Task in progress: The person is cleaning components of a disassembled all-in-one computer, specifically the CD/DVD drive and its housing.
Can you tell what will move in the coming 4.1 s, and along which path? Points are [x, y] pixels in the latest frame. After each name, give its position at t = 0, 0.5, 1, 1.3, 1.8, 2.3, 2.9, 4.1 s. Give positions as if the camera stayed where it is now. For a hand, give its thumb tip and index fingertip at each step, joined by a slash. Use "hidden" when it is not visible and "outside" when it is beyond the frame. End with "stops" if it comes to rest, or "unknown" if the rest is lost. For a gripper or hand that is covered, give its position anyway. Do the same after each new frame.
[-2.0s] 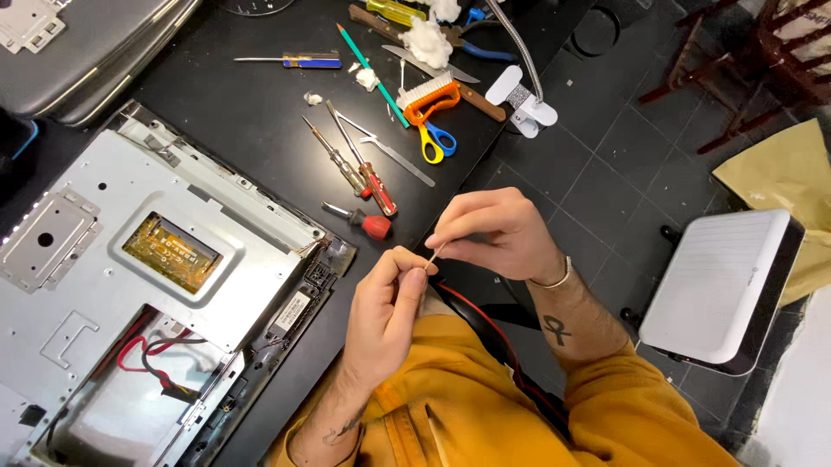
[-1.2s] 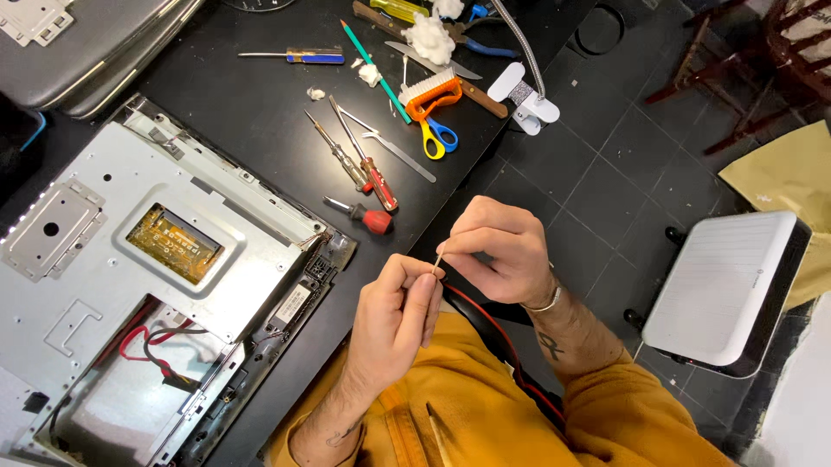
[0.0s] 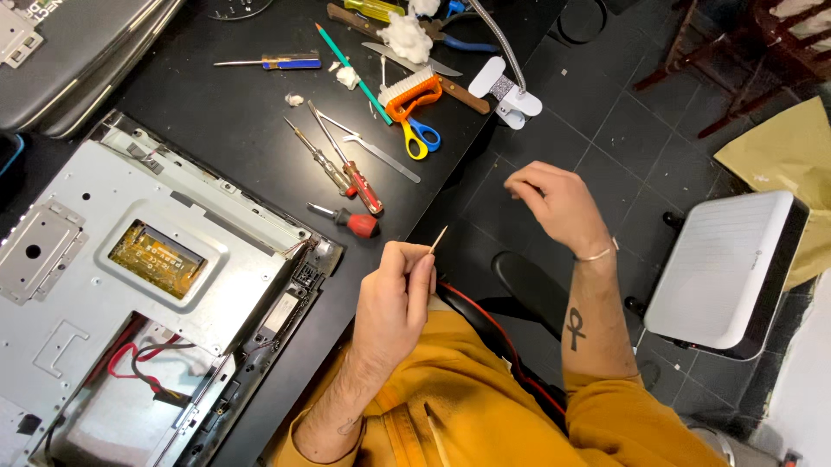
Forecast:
wooden toothpick: [436, 243] [450, 241] [451, 266] [459, 284] [447, 269] [443, 260] [430, 234] [442, 249]
left hand: [425, 260]/[431, 260] [440, 256]/[440, 258] [444, 276]/[445, 277] [445, 292]/[442, 306] [427, 285]/[432, 297] [436, 279]/[431, 275] [422, 256]/[421, 254] [427, 263]/[442, 267]
right hand: [525, 186]/[508, 187] [504, 211]/[510, 209] [455, 247]/[468, 272] [471, 276]/[474, 284] [462, 257]/[468, 250] [456, 242]/[461, 253] [449, 238]/[447, 252] [448, 237]/[442, 230]

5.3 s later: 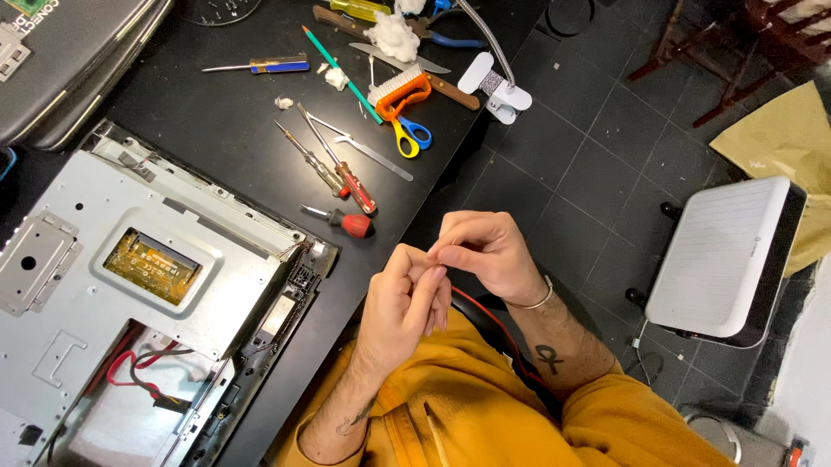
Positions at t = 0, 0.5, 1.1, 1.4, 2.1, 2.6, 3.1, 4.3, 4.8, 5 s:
wooden toothpick: [434, 256] [445, 251] [450, 221] [461, 240] [436, 250] [446, 249] [445, 256] [439, 267] [444, 277] [443, 275]
left hand: [440, 268]/[446, 273] [429, 270]/[447, 280] [435, 266]/[448, 272] [440, 275]/[451, 281] [437, 258]/[429, 251] [441, 270]/[446, 272] [433, 284]/[446, 291] [434, 290]/[430, 288] [439, 296]/[434, 303] [440, 298]/[433, 303]
right hand: [435, 251]/[431, 259] [461, 244]/[451, 233] [432, 244]/[443, 254] [528, 161]/[514, 177] [447, 224]/[449, 235] [454, 216]/[441, 231] [482, 183]/[466, 170] [440, 253]/[441, 237] [443, 266]/[458, 227] [442, 265]/[456, 240]

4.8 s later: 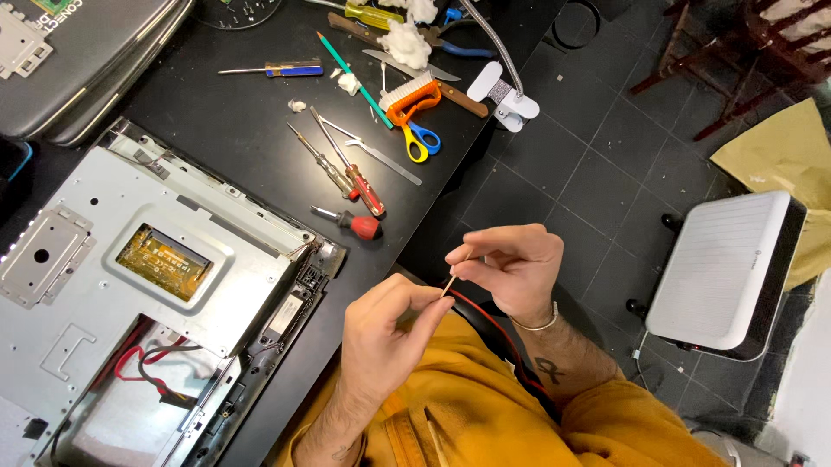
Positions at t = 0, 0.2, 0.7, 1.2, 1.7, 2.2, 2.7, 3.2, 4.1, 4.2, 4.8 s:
wooden toothpick: [453, 278] [452, 276] [450, 271] [411, 277] [243, 401] outside outside outside outside outside outside
silver slim CD/DVD drive: hidden hidden hidden outside outside outside outside outside outside outside [106, 462]
left hand: [448, 297]/[443, 304] [448, 298]/[441, 303] [439, 295]/[441, 305] [406, 310]/[422, 315] outside outside outside outside outside outside outside
right hand: [452, 268]/[468, 230] [450, 266]/[465, 241] [456, 251]/[452, 249] [430, 261]/[401, 271] [256, 410]/[244, 403] outside outside outside outside outside outside

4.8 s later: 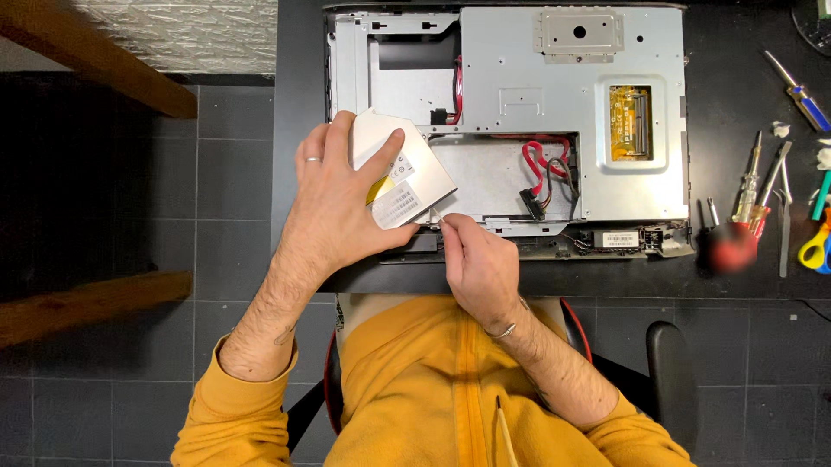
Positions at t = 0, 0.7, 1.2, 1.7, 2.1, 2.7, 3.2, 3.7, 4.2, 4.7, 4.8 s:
wooden toothpick: [440, 222] [435, 223] [458, 235] [467, 251] [467, 252] [454, 246] [466, 256] [733, 262] [781, 221] [770, 242] [770, 242]
silver slim CD/DVD drive: [396, 171] [395, 172] [392, 174] [390, 175] [382, 177] [379, 177] [379, 178] [372, 186] [314, 175] [360, 182] [363, 186]
left hand: [411, 230]/[402, 138] [411, 230]/[404, 139] [422, 209]/[402, 133] [418, 209]/[400, 130] [439, 251]/[421, 135] [435, 250]/[426, 138] [439, 249]/[430, 139] [429, 243]/[423, 138] [314, 112]/[308, 57] [306, 165]/[303, 161] [309, 166]/[306, 160]
right hand: [446, 225]/[441, 225] [448, 225]/[437, 233] [451, 230]/[442, 232] [459, 244]/[453, 244] [458, 246]/[452, 246] [458, 251]/[455, 249] [472, 266]/[477, 276] [743, 234]/[750, 234] [783, 230]/[789, 231] [494, 258]/[505, 221] [482, 240]/[495, 204]

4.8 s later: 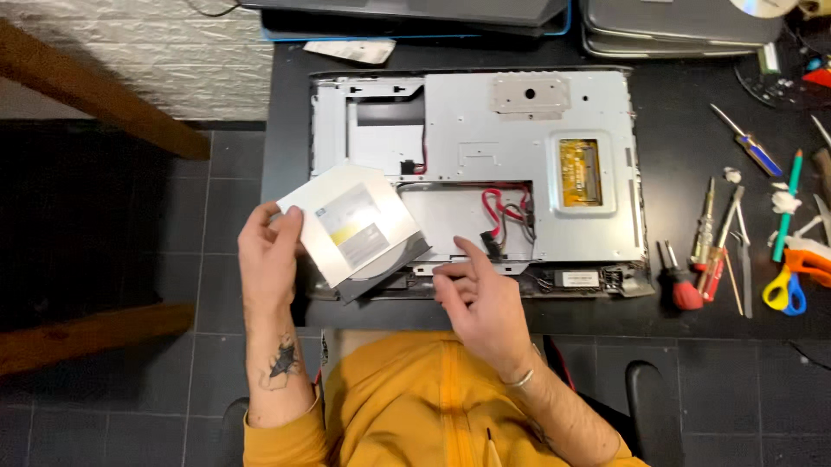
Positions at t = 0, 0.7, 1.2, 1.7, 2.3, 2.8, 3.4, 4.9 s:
silver slim CD/DVD drive: [348, 226] [349, 206] [330, 176] [338, 167] [345, 167] [348, 160] [348, 159] [334, 161]
white disc: [380, 263] [366, 266] [357, 261] [362, 263] [361, 260] [343, 254] [342, 254] [185, 317]
left hand: [292, 210]/[291, 204] [281, 189]/[282, 180] [266, 157]/[269, 152] [279, 143]/[281, 138] [352, 262]/[323, 226] [389, 281]/[338, 247] [383, 281]/[349, 254] [244, 340]/[209, 284]
right hand: [443, 280]/[458, 246] [419, 262]/[408, 275] [419, 288]/[409, 298] [421, 298]/[416, 310] [412, 307]/[393, 304] [392, 312]/[371, 302] [395, 307]/[375, 297] [397, 384]/[378, 356]

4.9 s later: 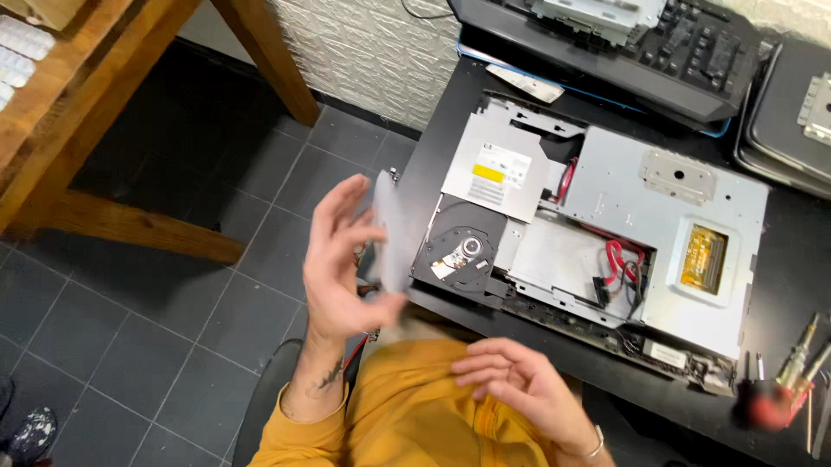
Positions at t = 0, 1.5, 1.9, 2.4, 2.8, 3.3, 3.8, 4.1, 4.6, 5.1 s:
white disc: [388, 237] [611, 296] [625, 300] [545, 276] [487, 274] [449, 281] [463, 309] [473, 310] [470, 300] [445, 306]
left hand: [399, 279]/[388, 223] [426, 362]/[435, 314] [435, 357]/[441, 354] [444, 386]/[403, 372] [422, 337]/[437, 339] [399, 309]/[409, 311] [458, 375]/[398, 243] [475, 376]/[418, 244] [479, 365]/[437, 236] [458, 374]/[402, 233]
right hand: [487, 377]/[469, 347] [652, 363]/[595, 229] [694, 370]/[620, 229] [552, 354]/[580, 211] [491, 354]/[511, 212] [441, 352]/[476, 228] [523, 353]/[460, 256] [532, 334]/[456, 263] [538, 307]/[459, 274] [504, 306]/[438, 296]

